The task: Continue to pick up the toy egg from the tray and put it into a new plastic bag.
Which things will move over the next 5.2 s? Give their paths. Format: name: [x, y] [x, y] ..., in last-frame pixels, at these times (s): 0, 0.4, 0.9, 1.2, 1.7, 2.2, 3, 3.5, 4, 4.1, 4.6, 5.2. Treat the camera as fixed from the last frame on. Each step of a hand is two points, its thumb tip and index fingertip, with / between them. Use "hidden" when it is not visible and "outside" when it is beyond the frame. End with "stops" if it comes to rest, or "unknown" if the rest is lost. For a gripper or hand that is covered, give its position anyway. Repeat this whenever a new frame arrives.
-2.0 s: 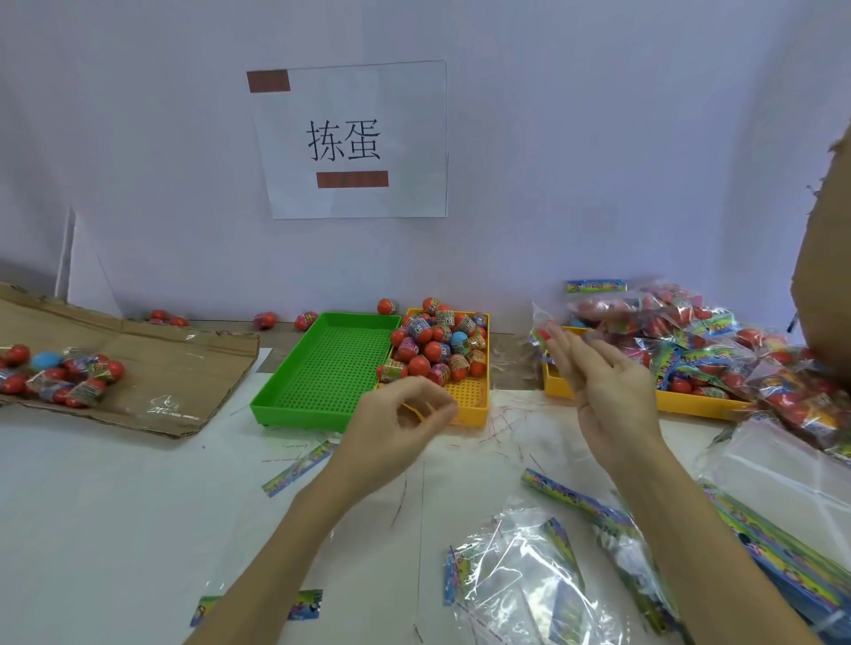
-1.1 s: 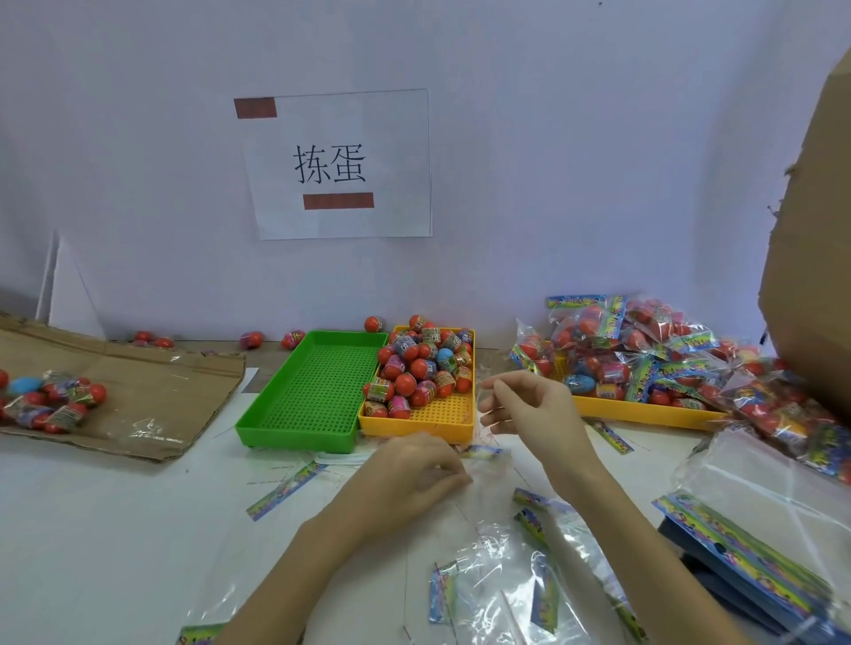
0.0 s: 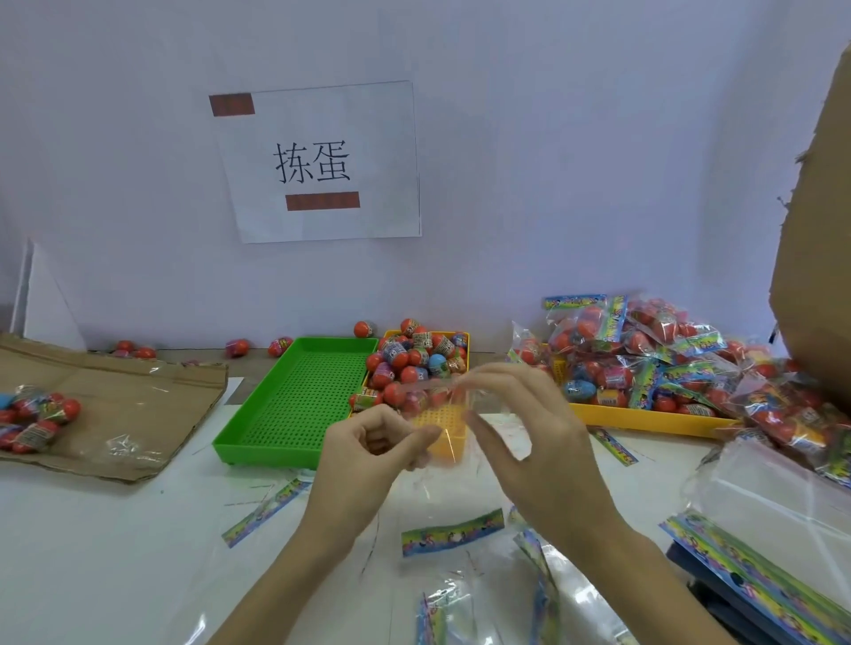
clear plastic bag with colorful header: [448, 472] [434, 481] [426, 456] [429, 474] [436, 474] [433, 469] [436, 447] [398, 447] [347, 409] [348, 410] [382, 427] [396, 450]
red toy egg with barcode wrapper: hidden hidden hidden hidden hidden hidden hidden hidden hidden hidden [434, 390] [410, 402]
left hand: [437, 431]/[420, 451] [452, 444]/[412, 453] [467, 458]/[434, 413] [458, 456]/[433, 403] [436, 443]/[430, 446] [447, 437]/[429, 431] [456, 483]/[429, 394] [415, 439]/[401, 436] [370, 405]/[353, 400] [371, 407]/[354, 400] [404, 430]/[380, 402] [431, 441]/[413, 400]
right hand: [466, 414]/[461, 378] [463, 406]/[459, 384] [478, 419]/[468, 392] [480, 415]/[477, 388] [485, 406]/[472, 389] [450, 435]/[454, 431] [433, 463]/[421, 450] [462, 412]/[441, 409] [404, 394]/[384, 363] [394, 399]/[382, 377] [448, 391]/[442, 367] [420, 412]/[420, 382]

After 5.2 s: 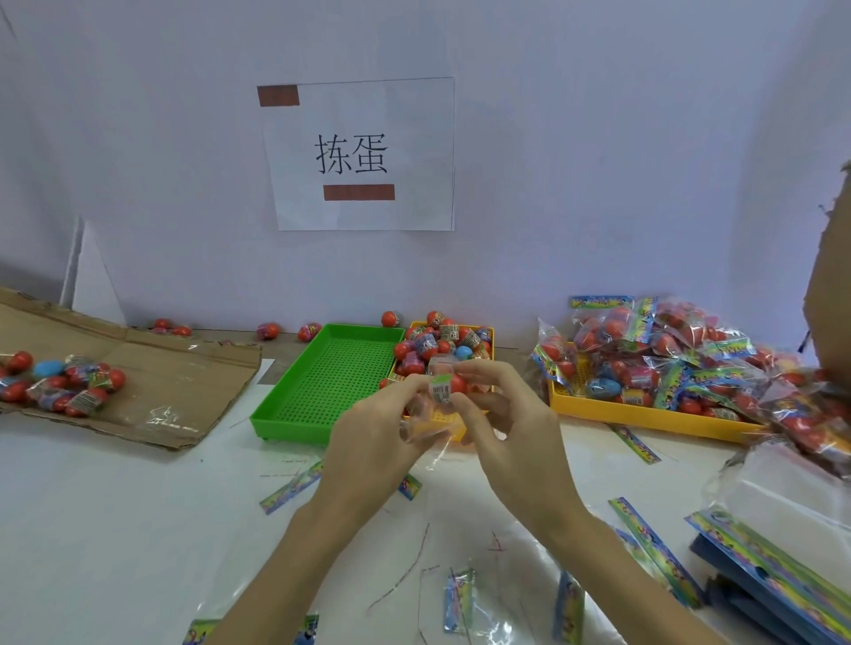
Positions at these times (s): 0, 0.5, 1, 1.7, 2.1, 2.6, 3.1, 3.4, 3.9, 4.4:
clear plastic bag with colorful header: [429, 432] [429, 441] [444, 437] [359, 377] [361, 380] [415, 396] [434, 410] [434, 408] [437, 423] [440, 438]
red toy egg with barcode wrapper: [445, 387] [426, 416] [431, 441] [342, 384] [347, 389] [397, 402] [421, 415] [419, 414] [427, 429] [439, 442]
red toy egg with green printed wrapper: hidden hidden hidden hidden hidden [480, 365] [464, 374] [456, 389] [457, 391] [451, 399]
left hand: [462, 426]/[446, 385] [448, 430]/[449, 398] [477, 455]/[466, 388] [374, 366]/[360, 364] [381, 368]/[363, 364] [432, 399]/[418, 383] [460, 427]/[444, 389] [457, 425]/[445, 387] [443, 395]/[448, 388] [458, 412]/[458, 391]
right hand: [455, 397]/[456, 368] [439, 420]/[431, 398] [446, 422]/[432, 420] [455, 399]/[431, 389] [392, 395]/[389, 366] [479, 378]/[491, 358] [472, 392]/[465, 358] [455, 407]/[454, 376] [451, 406]/[450, 381] [462, 407]/[466, 402]

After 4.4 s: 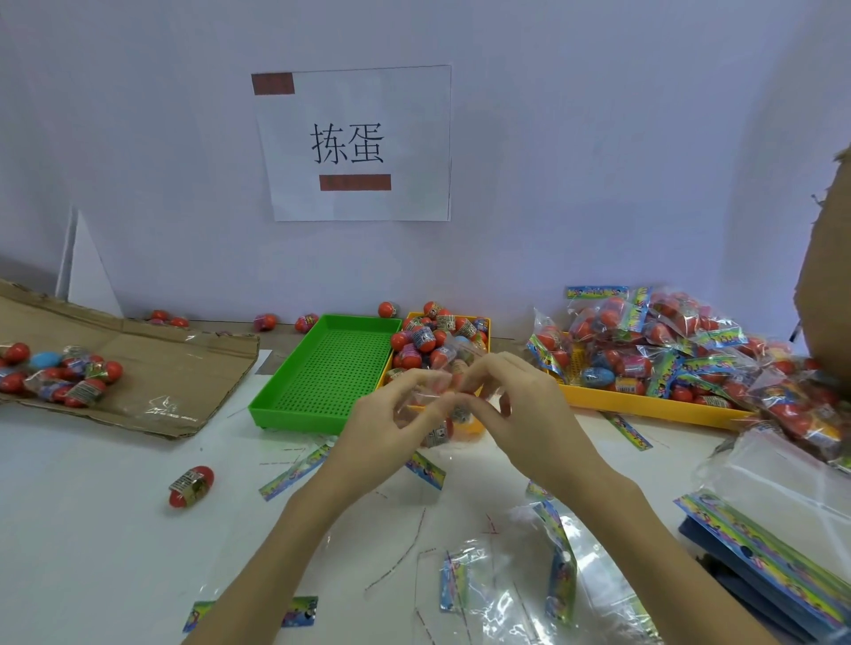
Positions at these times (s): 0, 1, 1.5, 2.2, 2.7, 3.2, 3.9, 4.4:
clear plastic bag with colorful header: [436, 426] [436, 423] [434, 431] [417, 400] [364, 387] [376, 395] [433, 439] [428, 438]
red toy egg with barcode wrapper: [435, 430] hidden hidden [410, 427] hidden hidden [437, 454] [432, 450]
red toy egg with green printed wrapper: [447, 387] [434, 403] [428, 417] [399, 402] [380, 392] [386, 406] hidden hidden
red toy egg with pink wrapper: hidden hidden hidden hidden [412, 390] [419, 391] [438, 365] [442, 371]
left hand: [454, 400]/[454, 379] [456, 425]/[443, 384] [472, 426]/[452, 396] [438, 402]/[400, 400] [383, 348]/[362, 356] [396, 361]/[377, 372] [470, 411]/[446, 388] [459, 402]/[441, 384]
right hand: [458, 394]/[462, 390] [443, 402]/[439, 373] [452, 406]/[446, 404] [487, 365]/[470, 350] [413, 402]/[401, 394] [419, 398]/[408, 399] [440, 380]/[444, 347] [442, 385]/[442, 353]

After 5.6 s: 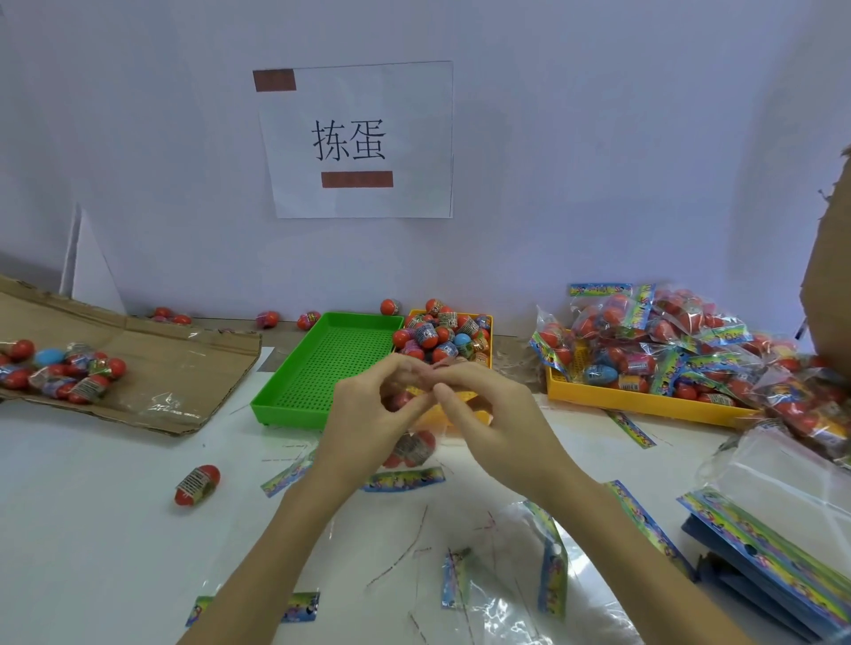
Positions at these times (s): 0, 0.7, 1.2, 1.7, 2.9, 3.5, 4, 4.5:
clear plastic bag with colorful header: [415, 436] [364, 411] [393, 418] [410, 418] [409, 412] [419, 398] [434, 420] [449, 417]
red toy egg with barcode wrapper: [414, 448] [361, 430] [385, 439] hidden hidden hidden [421, 454] [438, 446]
red toy egg with green printed wrapper: hidden [380, 422] hidden hidden hidden hidden [449, 453] [466, 449]
red toy egg with pink wrapper: [396, 399] [364, 398] [401, 418] [416, 418] hidden [434, 407] [458, 424] [465, 421]
red toy egg with yellow wrapper: hidden hidden [451, 352] [424, 371] [410, 405] [403, 399] [422, 418] [435, 410]
left hand: [438, 391]/[431, 374] [371, 351]/[353, 342] [394, 359]/[404, 362] [401, 363]/[426, 339] [409, 372]/[432, 327] [420, 407]/[432, 368] [426, 368]/[422, 361] [425, 376]/[425, 379]
right hand: [441, 386]/[421, 375] [393, 406]/[380, 394] [446, 363]/[449, 336] [424, 380]/[423, 350] [418, 430]/[412, 382] [461, 363]/[454, 342] [466, 359]/[459, 366] [473, 360]/[463, 371]

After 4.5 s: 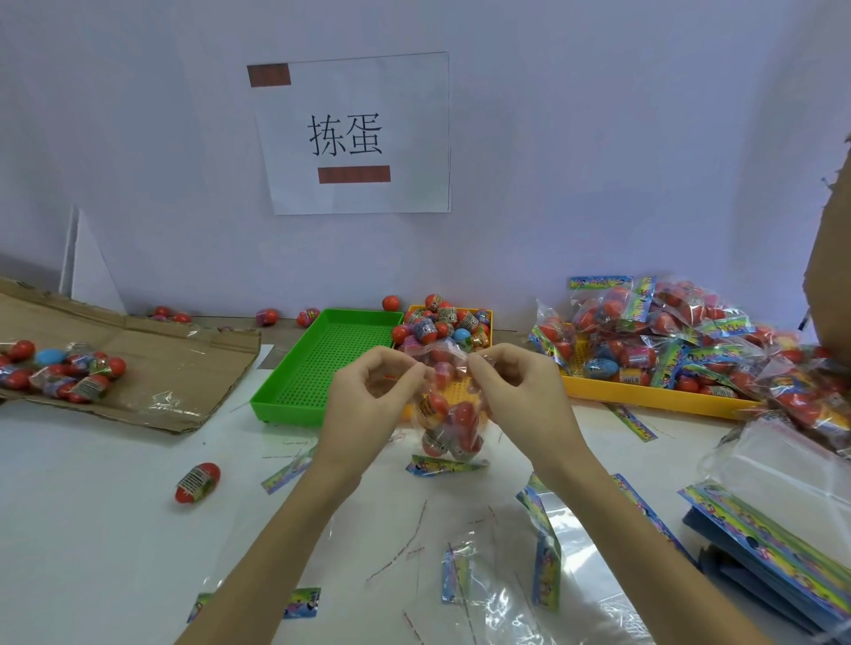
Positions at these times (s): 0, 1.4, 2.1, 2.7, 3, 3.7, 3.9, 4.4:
clear plastic bag with colorful header: [448, 412] [446, 431] [426, 414] [430, 417] [431, 422] [439, 424] stops
red toy egg with barcode wrapper: [437, 442] [437, 456] [417, 439] [419, 442] [421, 442] [428, 441] [431, 444] [434, 445]
red toy egg with green printed wrapper: [465, 444] [464, 456] [443, 436] [446, 439] [448, 443] [455, 441] stops
red toy egg with pink wrapper: [464, 416] [466, 436] [440, 406] [445, 407] [446, 412] [449, 407] [456, 407] [458, 410]
red toy egg with yellow wrapper: [433, 406] [436, 430] [408, 409] [411, 411] [414, 411] [420, 409] [423, 413] [426, 415]
left hand: [424, 371]/[424, 374] [434, 383]/[455, 383] [390, 365]/[408, 366] [395, 362]/[414, 363] [395, 367]/[420, 368] [404, 383]/[411, 375] [399, 382]/[406, 374] [404, 387]/[408, 370]
right hand: [472, 355]/[461, 366] [456, 371]/[450, 366] [555, 354]/[551, 353] [493, 358]/[482, 329] [450, 381]/[452, 373] [471, 377]/[467, 378] [476, 377]/[472, 373] [485, 383]/[476, 370]

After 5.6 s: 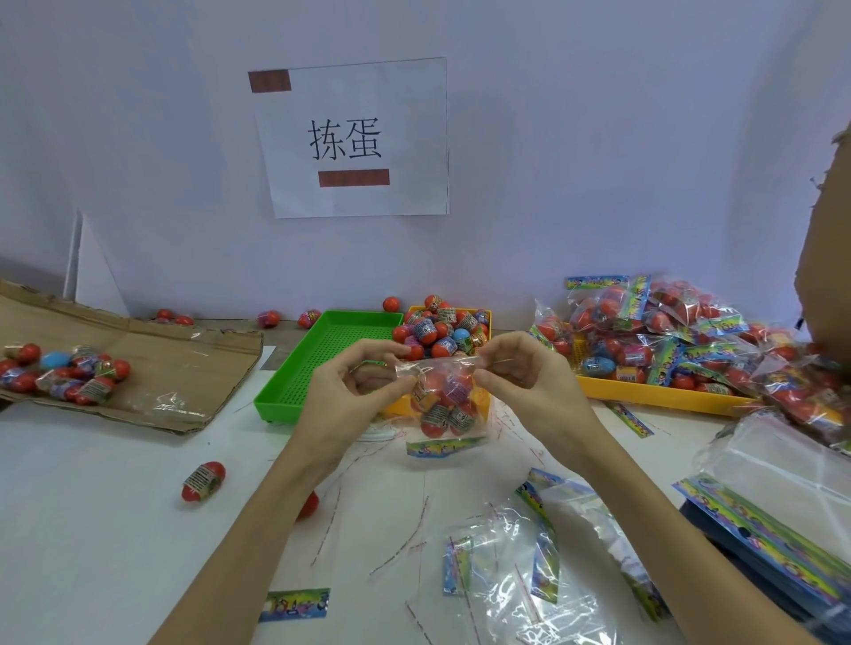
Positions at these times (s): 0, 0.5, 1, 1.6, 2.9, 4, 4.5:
clear plastic bag with colorful header: [445, 403] [435, 395] [432, 390] [446, 355] [447, 414] [451, 362] [450, 377]
red toy egg with green printed wrapper: [463, 418] [453, 394] [444, 378] hidden hidden hidden hidden
red toy egg with pink wrapper: [456, 390] [427, 377] [410, 372] [420, 351] [423, 403] hidden [466, 404]
red toy egg with yellow wrapper: [425, 394] [406, 403] [404, 403] [439, 380] hidden hidden hidden
left hand: [416, 384]/[408, 350] [418, 357]/[419, 356] [401, 355]/[397, 350] [441, 403]/[414, 343] [421, 364]/[422, 376] [481, 393]/[470, 370] [409, 367]/[414, 365]
right hand: [475, 375]/[478, 353] [468, 365]/[462, 359] [469, 357]/[459, 358] [495, 358]/[485, 364] [466, 366]/[461, 388] [479, 359]/[459, 371] [467, 378]/[463, 387]

